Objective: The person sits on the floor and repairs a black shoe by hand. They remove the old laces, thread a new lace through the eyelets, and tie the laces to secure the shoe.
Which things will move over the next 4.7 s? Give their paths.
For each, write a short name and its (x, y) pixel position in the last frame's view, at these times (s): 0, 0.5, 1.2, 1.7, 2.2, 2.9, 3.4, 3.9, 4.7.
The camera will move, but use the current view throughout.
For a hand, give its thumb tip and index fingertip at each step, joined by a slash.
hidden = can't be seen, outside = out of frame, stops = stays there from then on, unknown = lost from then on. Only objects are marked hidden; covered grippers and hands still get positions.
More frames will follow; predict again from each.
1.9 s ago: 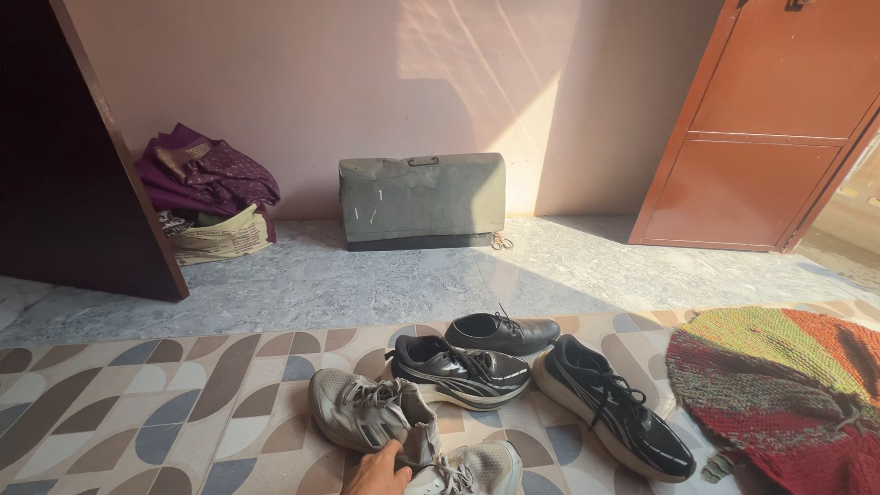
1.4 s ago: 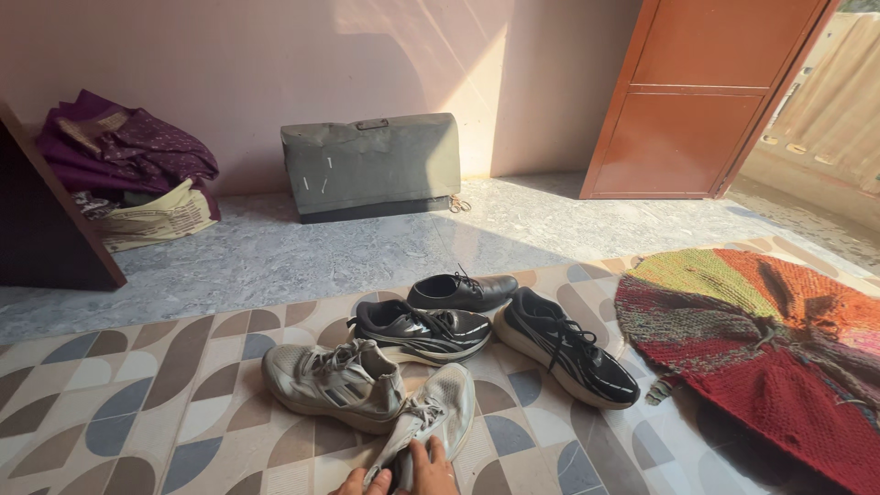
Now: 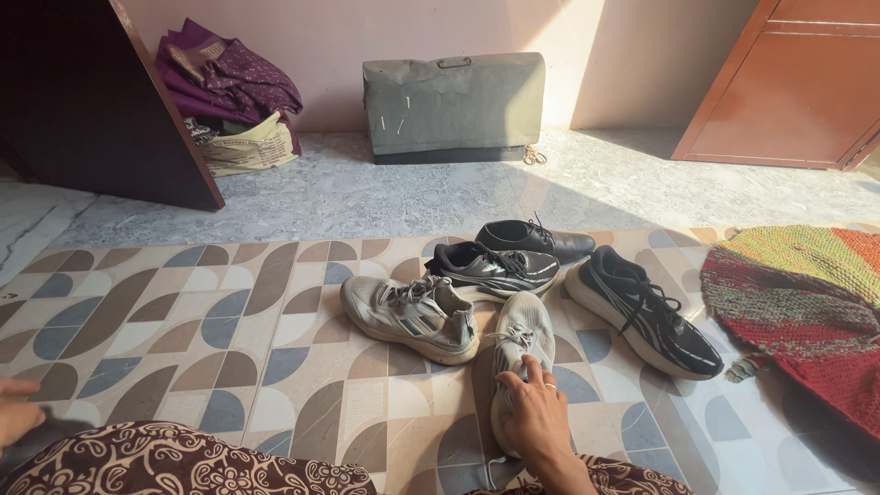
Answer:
black leather dress shoe: (41, 437) (334, 386) (389, 421) (453, 404) (468, 414) (453, 409) (452, 424) stops
grey striped sneaker: (410, 316) (410, 316) (430, 324) (506, 330) (611, 373) stops
grey striped sneaker: (523, 364) (524, 347) (562, 381) (603, 384) (736, 440) (727, 436) stops
black sneaker with white sole: (492, 271) (492, 271) (492, 271) (556, 276) (601, 275) (598, 267) stops
black sneaker with white sole: (643, 312) (643, 312) (643, 312) (643, 312) (702, 336) (701, 324) stops
left hand: (81, 379)/(82, 348) (371, 402)/(388, 385) (386, 443)/(352, 393) (433, 419)/(420, 370) (443, 417)/(440, 374) (434, 411)/(433, 396) (456, 395)/(454, 391) (438, 374)/(443, 377) (435, 366)/(443, 366)
right hand: (515, 415)/(498, 374) (525, 366)/(522, 346) (456, 350)/(453, 337) (538, 374)/(533, 361) (629, 412)/(635, 398) (466, 415)/(470, 401) (468, 399)/(472, 400) (496, 373)/(490, 377) (458, 405)/(463, 385)

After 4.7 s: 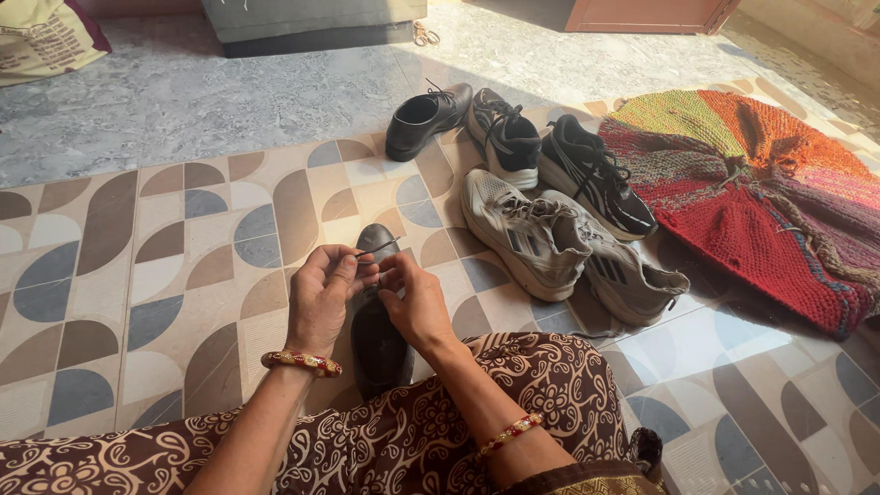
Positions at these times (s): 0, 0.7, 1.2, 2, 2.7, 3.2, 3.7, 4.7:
black leather dress shoe: (380, 313) (379, 310) (381, 305) (385, 305) (386, 311) (384, 305) (380, 312) (382, 292)
left hand: (350, 256)/(359, 255) (368, 298)/(365, 285) (371, 295)/(362, 291) (374, 297)/(368, 290) (374, 301)/(369, 295) (366, 290)/(359, 284) (322, 269)/(327, 275) (349, 309)/(356, 271)
right hand: (383, 292)/(384, 271) (381, 289)/(380, 276) (391, 270)/(391, 272) (387, 287)/(385, 278) (385, 286)/(389, 285) (375, 282)/(387, 285) (416, 245)/(402, 266) (381, 337)/(388, 272)

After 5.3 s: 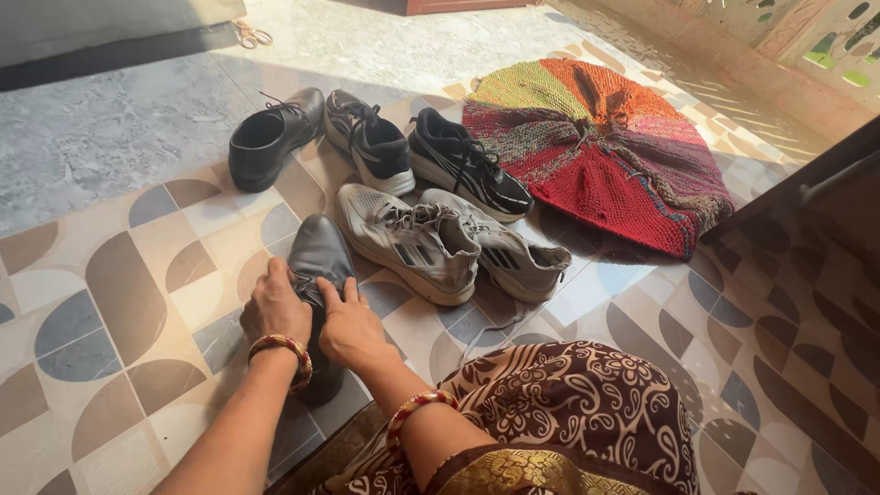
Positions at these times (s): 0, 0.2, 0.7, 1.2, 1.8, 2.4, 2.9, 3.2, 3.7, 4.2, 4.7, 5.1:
black leather dress shoe: (318, 296) (303, 293) (280, 309) (223, 303) (218, 316) (216, 268) (209, 296) (211, 289) (221, 284) (234, 273) (238, 270) (261, 262)
left hand: (294, 304)/(285, 282) (285, 307)/(267, 290) (261, 318)/(245, 290) (219, 332)/(184, 299) (216, 328)/(188, 292) (220, 275)/(196, 267) (200, 284)/(185, 265) (195, 304)/(189, 263) (205, 294)/(196, 261) (215, 288)/(209, 257) (221, 294)/(214, 272) (236, 293)/(222, 266)
right hand: (333, 329)/(323, 282) (318, 333)/(305, 287) (296, 321)/(301, 292) (239, 323)/(252, 284) (218, 330)/(216, 280) (224, 262)/(218, 240) (214, 274)/(212, 272) (224, 289)/(213, 274) (201, 248)/(193, 219) (247, 290)/(230, 246) (242, 270)/(220, 241) (254, 296)/(271, 244)

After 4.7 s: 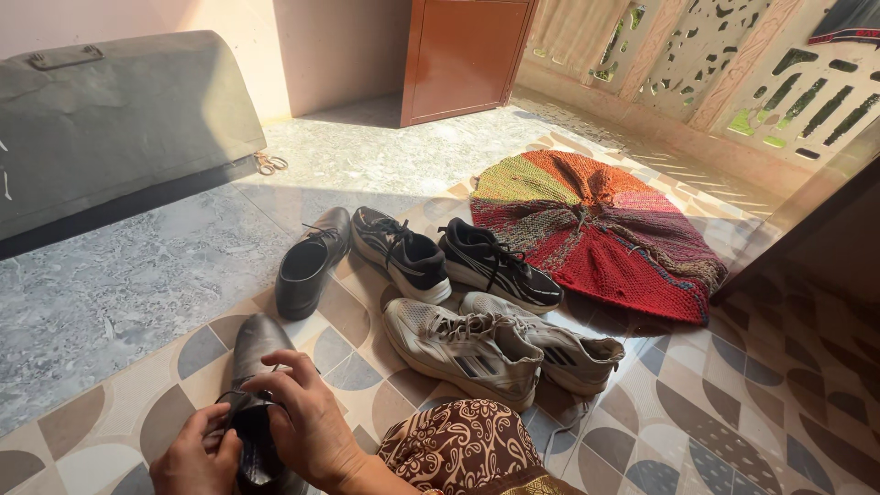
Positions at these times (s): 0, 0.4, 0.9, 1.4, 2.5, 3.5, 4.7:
black leather dress shoe: (261, 406) (276, 386) (268, 387) (271, 397) (165, 480) (185, 450) (330, 402)
left hand: (235, 432)/(225, 406) (246, 423)/(228, 394) (245, 436)/(233, 396) (253, 439)/(236, 406) outside (146, 467)/(131, 467) (172, 405)/(170, 375)
right hand: (277, 413)/(254, 386) (280, 431)/(292, 369) (305, 413)/(278, 386) (286, 395)/(288, 387) (223, 446)/(213, 415) (198, 494)/(200, 451) (301, 445)/(289, 427)

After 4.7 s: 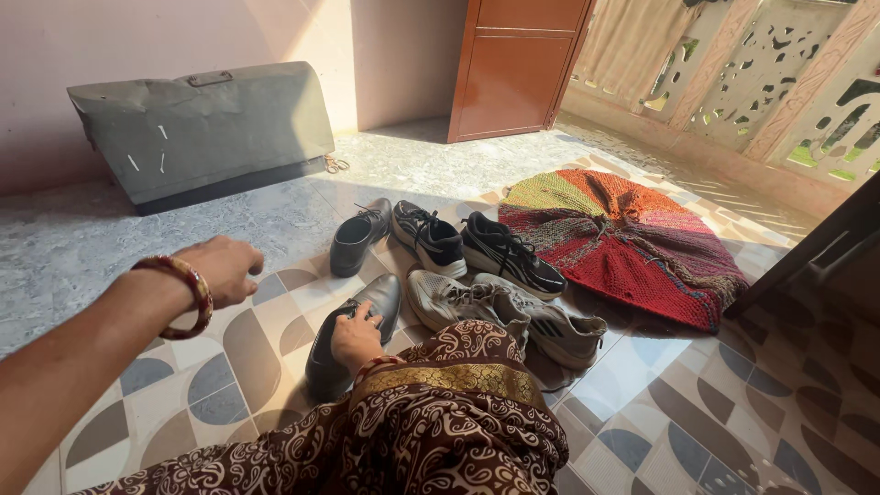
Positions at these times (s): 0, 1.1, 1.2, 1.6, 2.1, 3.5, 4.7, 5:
black leather dress shoe: (353, 334) (366, 320) (363, 318) (381, 310) (371, 338) (359, 337) (490, 346) (536, 404)
left hand: (255, 289)/(255, 275) (320, 299)/(320, 295) (322, 312)/(325, 304) (307, 307)/(326, 294) (340, 347)/(351, 325) (361, 339)/(363, 330) (461, 323)/(478, 313) (526, 369)/(553, 362)
right hand: (328, 359)/(322, 348) (362, 355)/(363, 344) (359, 351)/(361, 339) (389, 340)/(393, 313) (374, 374)/(370, 342) (362, 334)/(384, 310) (487, 373)/(536, 335) (525, 398)/(587, 383)

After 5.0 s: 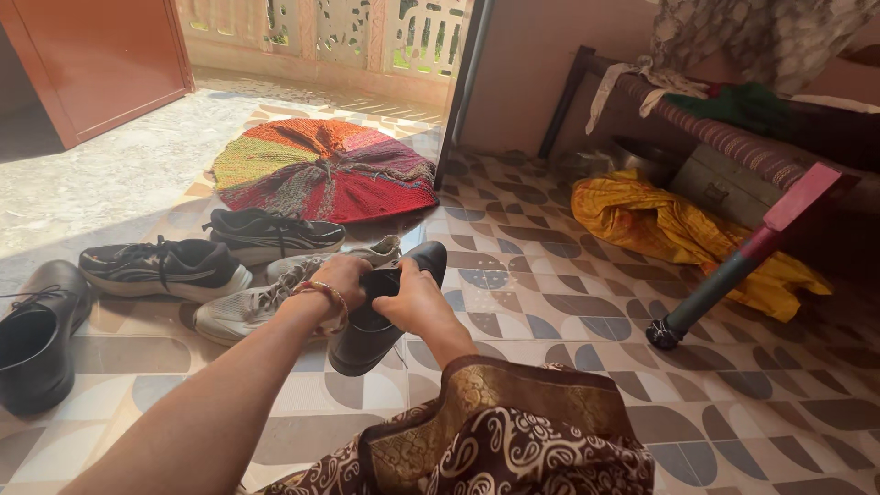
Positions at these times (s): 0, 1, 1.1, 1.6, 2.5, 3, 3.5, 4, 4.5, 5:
black leather dress shoe: (385, 305) (411, 255) (416, 256) (435, 267) (440, 372) (457, 358) (450, 312) (520, 407) outside outside
left hand: (360, 289)/(372, 270) (391, 254)/(395, 244) (391, 251)/(392, 244) (419, 249)/(422, 242) (413, 352)/(417, 326) (444, 330)/(455, 323) (428, 320)/(432, 315) (512, 377)/(525, 361) (486, 475)/(504, 463) outside
right hand: (379, 305)/(406, 263) (419, 275)/(428, 232) (419, 270)/(427, 225) (443, 287)/(465, 222) (456, 408)/(462, 323) (458, 378)/(483, 323) (482, 318)/(500, 285) (516, 446)/(569, 365) outside outside

